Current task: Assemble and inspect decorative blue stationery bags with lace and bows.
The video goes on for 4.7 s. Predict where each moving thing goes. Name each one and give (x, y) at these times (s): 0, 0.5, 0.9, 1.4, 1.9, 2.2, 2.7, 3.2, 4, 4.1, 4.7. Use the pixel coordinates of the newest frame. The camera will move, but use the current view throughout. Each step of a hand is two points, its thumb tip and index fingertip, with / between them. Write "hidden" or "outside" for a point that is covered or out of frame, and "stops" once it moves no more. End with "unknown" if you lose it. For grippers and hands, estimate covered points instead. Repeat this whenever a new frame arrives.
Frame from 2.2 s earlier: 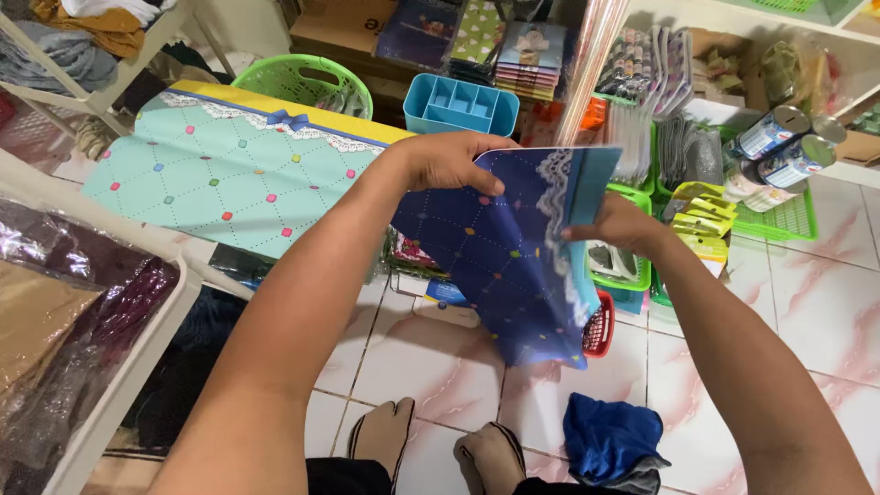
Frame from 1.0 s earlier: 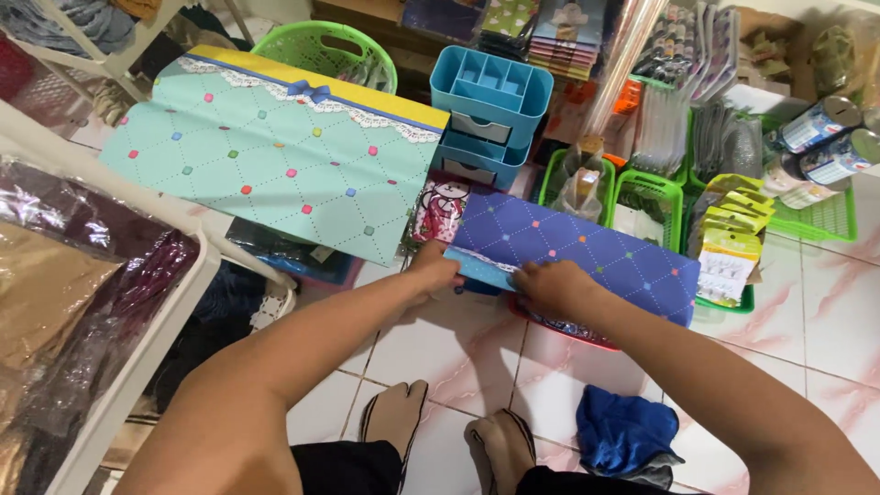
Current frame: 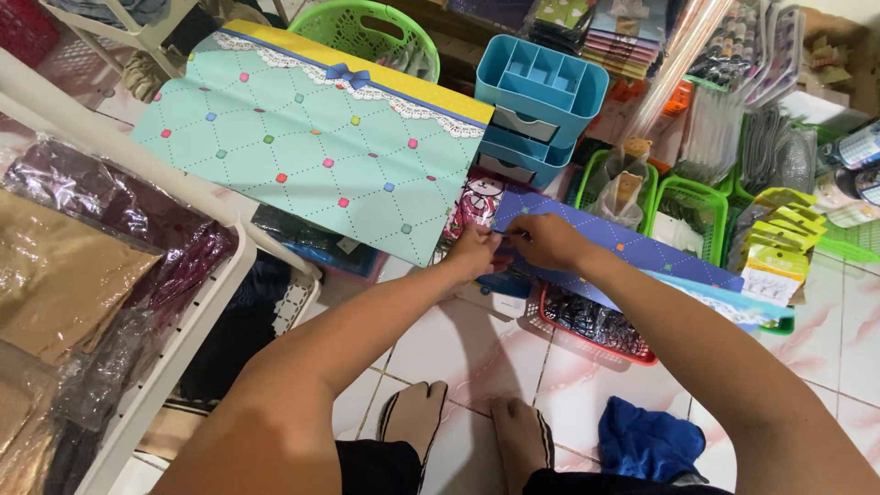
right hand: (513, 241)/(508, 233) (516, 238)/(517, 238) (516, 235)/(522, 240) (519, 238)/(512, 234) (516, 235)/(519, 233) (517, 231)/(527, 232) (523, 221)/(533, 221) (510, 249)/(509, 240) (514, 232)/(518, 233) (515, 233)/(519, 232) (517, 237)/(509, 234)

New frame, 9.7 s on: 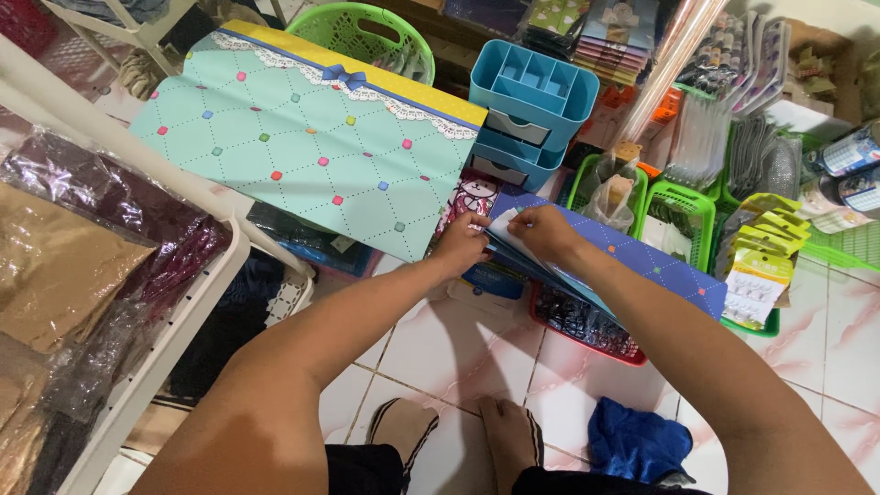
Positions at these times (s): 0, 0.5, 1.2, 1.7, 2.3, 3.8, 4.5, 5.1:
left hand: (487, 239)/(489, 223) (487, 238)/(488, 223) (487, 236)/(487, 224) (488, 237)/(488, 224) (491, 236)/(491, 227) (491, 240)/(490, 230) (492, 238)/(489, 227) (492, 221)/(493, 234)
right hand: (508, 227)/(510, 228) (508, 227)/(513, 225) (498, 233)/(507, 235) (508, 224)/(512, 223) (511, 237)/(503, 228) (512, 240)/(512, 237) (497, 261)/(510, 245) (513, 240)/(516, 237)

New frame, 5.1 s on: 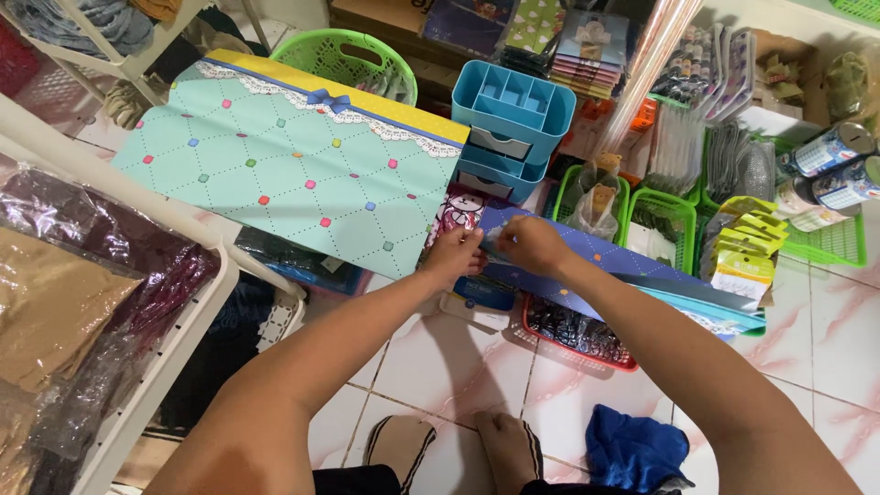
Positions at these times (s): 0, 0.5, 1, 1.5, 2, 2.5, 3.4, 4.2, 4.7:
left hand: (478, 229)/(481, 242) (488, 240)/(481, 244) (484, 249)/(482, 235) (477, 242)/(482, 242) (478, 242)/(482, 238) (484, 245)/(482, 241) (482, 245)/(482, 243) (476, 245)/(484, 241) (483, 256)/(482, 245)

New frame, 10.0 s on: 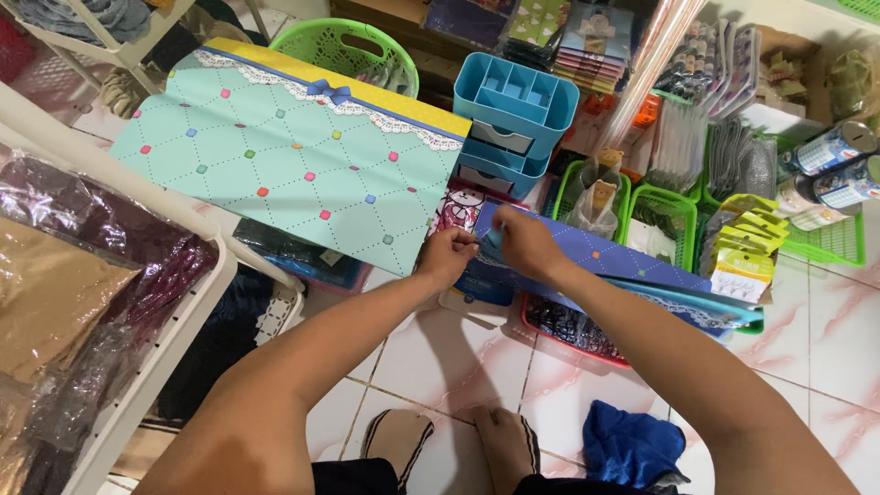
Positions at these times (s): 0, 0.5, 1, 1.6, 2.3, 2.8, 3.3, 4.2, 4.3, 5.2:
stack of dark blue lace-patterned paper bags: (600, 269) (597, 270) (596, 267) (596, 269) (594, 269) (593, 269) (594, 273) (589, 277) (588, 277) (583, 282)
right hand: (505, 234)/(499, 226) (489, 247)/(493, 248) (491, 238)/(495, 239) (498, 243)/(485, 241) (488, 248)/(495, 246) (493, 232)/(499, 242) (504, 242)/(492, 241) (494, 239)/(496, 245) (494, 236)/(497, 247) (496, 241)/(486, 238)

